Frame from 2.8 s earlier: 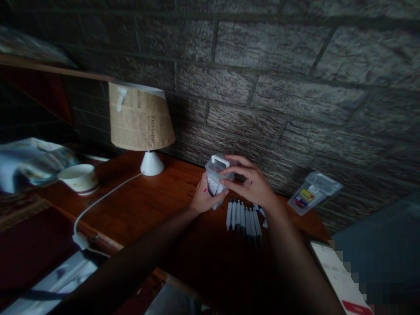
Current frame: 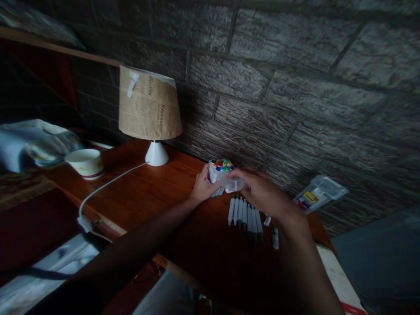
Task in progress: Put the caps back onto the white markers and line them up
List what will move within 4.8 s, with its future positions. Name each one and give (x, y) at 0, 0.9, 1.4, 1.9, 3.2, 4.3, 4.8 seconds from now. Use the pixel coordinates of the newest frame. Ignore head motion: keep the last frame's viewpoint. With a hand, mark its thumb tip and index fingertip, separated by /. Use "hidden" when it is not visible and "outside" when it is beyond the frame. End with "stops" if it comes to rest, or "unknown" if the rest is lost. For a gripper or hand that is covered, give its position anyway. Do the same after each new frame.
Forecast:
clear plastic case full of markers: (220, 178) (220, 176) (222, 175) (225, 173) (219, 165) (271, 176) (286, 181)
left hand: (224, 180)/(216, 168) (227, 181)/(219, 169) (228, 181)/(223, 169) (234, 189)/(221, 157) (215, 174)/(215, 164) (220, 186)/(224, 187) (221, 186)/(223, 187)
right hand: (245, 187)/(227, 180) (233, 179)/(228, 173) (226, 161)/(224, 158) (234, 157)/(233, 161) (226, 173)/(230, 152) (267, 177)/(291, 168) (279, 180)/(305, 172)

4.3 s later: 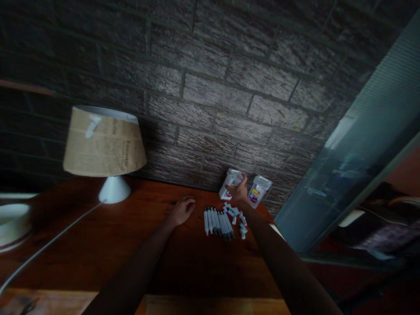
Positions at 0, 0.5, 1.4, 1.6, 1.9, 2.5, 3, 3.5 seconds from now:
clear plastic case full of markers: (230, 185) (240, 185) stops
empty clear plastic marker case: (259, 191) (259, 191) (258, 191) (264, 190) (222, 185) (213, 197) (215, 203) (208, 194)
left hand: (194, 204)/(197, 204) (194, 204)/(196, 205) (195, 203)/(196, 206) (195, 202)/(196, 204) (205, 203)/(198, 186) (206, 210)/(200, 193) (209, 216)/(204, 198) (205, 205)/(201, 192)
right hand: (228, 186)/(242, 176) (236, 186)/(250, 176) (255, 194)/(261, 190) (261, 194)/(268, 190) (222, 195)/(225, 184) (222, 201)/(230, 179) (242, 186)/(229, 188) (210, 206)/(210, 194)

